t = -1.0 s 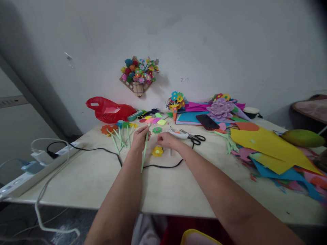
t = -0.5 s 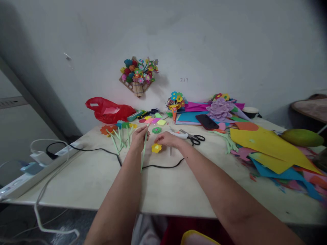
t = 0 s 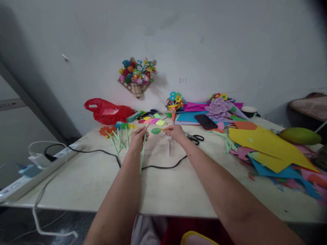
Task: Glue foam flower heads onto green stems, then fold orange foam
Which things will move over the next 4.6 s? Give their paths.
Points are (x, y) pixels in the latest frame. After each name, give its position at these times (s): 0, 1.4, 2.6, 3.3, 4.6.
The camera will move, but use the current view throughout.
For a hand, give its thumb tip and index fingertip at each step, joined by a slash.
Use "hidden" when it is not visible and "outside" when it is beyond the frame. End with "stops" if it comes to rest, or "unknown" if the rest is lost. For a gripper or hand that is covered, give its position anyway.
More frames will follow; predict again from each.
yellow foam flower head: (164, 130) (161, 127) stops
light green stem: (143, 150) (151, 148) stops
left hand: (148, 128)/(148, 127) (159, 132)/(159, 132) (159, 132)/(159, 131) (160, 132)/(160, 131) (160, 131)/(157, 133)
right hand: (164, 132)/(163, 131) (162, 127)/(161, 126) (162, 130)/(156, 125) (162, 128)/(158, 127) (160, 130)/(159, 130)

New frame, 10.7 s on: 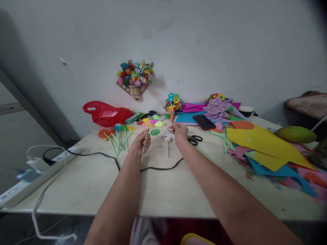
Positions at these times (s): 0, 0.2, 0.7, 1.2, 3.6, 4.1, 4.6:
yellow foam flower head: (148, 127) (146, 127) (129, 122) (133, 117) hidden hidden (108, 126)
light green stem: (144, 148) (143, 146) (137, 144) (141, 141) hidden hidden (112, 134)
left hand: (148, 132)/(148, 131) (146, 130)/(145, 130) (132, 126)/(130, 127) (139, 127)/(138, 128) unknown
right hand: (173, 123)/(172, 124) (161, 129)/(161, 131) (142, 144)/(145, 148) (142, 149)/(145, 151) (150, 138)/(149, 139) (141, 148)/(143, 153) (139, 151)/(141, 156)

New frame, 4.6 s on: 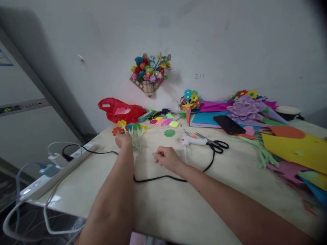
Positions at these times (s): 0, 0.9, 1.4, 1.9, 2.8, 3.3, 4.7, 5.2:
green foam flower with pink center: (170, 133) (170, 133) (170, 133) (167, 131) (167, 133) (160, 136) (157, 134) (163, 139)
left hand: (128, 133)/(126, 133) (148, 126)/(148, 129) unknown
right hand: (154, 155)/(156, 160) (164, 146)/(160, 145) (176, 132)/(173, 130) (173, 132)/(171, 134) (173, 130)/(170, 130) (175, 135)/(173, 135) (170, 137)/(166, 134) (188, 129)/(186, 130)

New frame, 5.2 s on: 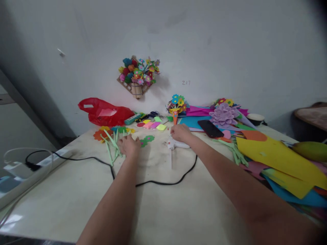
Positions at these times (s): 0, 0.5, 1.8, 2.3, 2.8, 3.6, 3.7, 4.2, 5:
green foam flower with pink center: (144, 142) (144, 142) (144, 142) (144, 142) (144, 142) (144, 142) (144, 142) (148, 150) (148, 159)
green foam flower with pink center: (150, 138) (150, 138) (150, 138) (150, 138) (150, 138) (150, 138) (161, 140) (161, 145) (160, 152)
white hot glue gun: (176, 144) (177, 143) (143, 138) (139, 140) (135, 142) (145, 142) (145, 138) (148, 133) (146, 135)
left hand: (138, 137)/(132, 135) (143, 133)/(144, 135) (110, 120)/(112, 123) (122, 121)/(122, 123) (151, 132)/(151, 134) (147, 145)/(153, 140) (149, 141)/(153, 136) (154, 136)/(156, 131) (157, 137)/(159, 133)
right hand: (174, 133)/(172, 134) (181, 149)/(182, 145) (146, 142)/(151, 140) unknown

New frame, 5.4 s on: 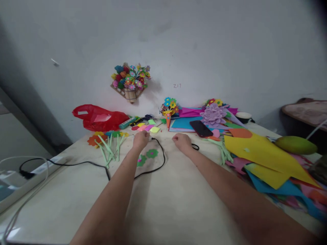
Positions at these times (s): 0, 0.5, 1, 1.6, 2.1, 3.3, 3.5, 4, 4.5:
left hand: (149, 134)/(149, 137) (170, 139)/(170, 144) (171, 143)/(170, 145) (169, 142)/(170, 144) (170, 139)/(170, 146) (175, 142)/(173, 149) (175, 143)/(177, 143) (183, 141)/(182, 144) (191, 141)/(187, 132)
right hand: (174, 139)/(173, 140) (170, 142)/(170, 144) (170, 144)/(174, 145) (171, 141)/(175, 144) (186, 136)/(184, 136) (197, 141)/(197, 140) (192, 138)/(192, 140) (189, 135)/(190, 133) (211, 129)/(214, 124)

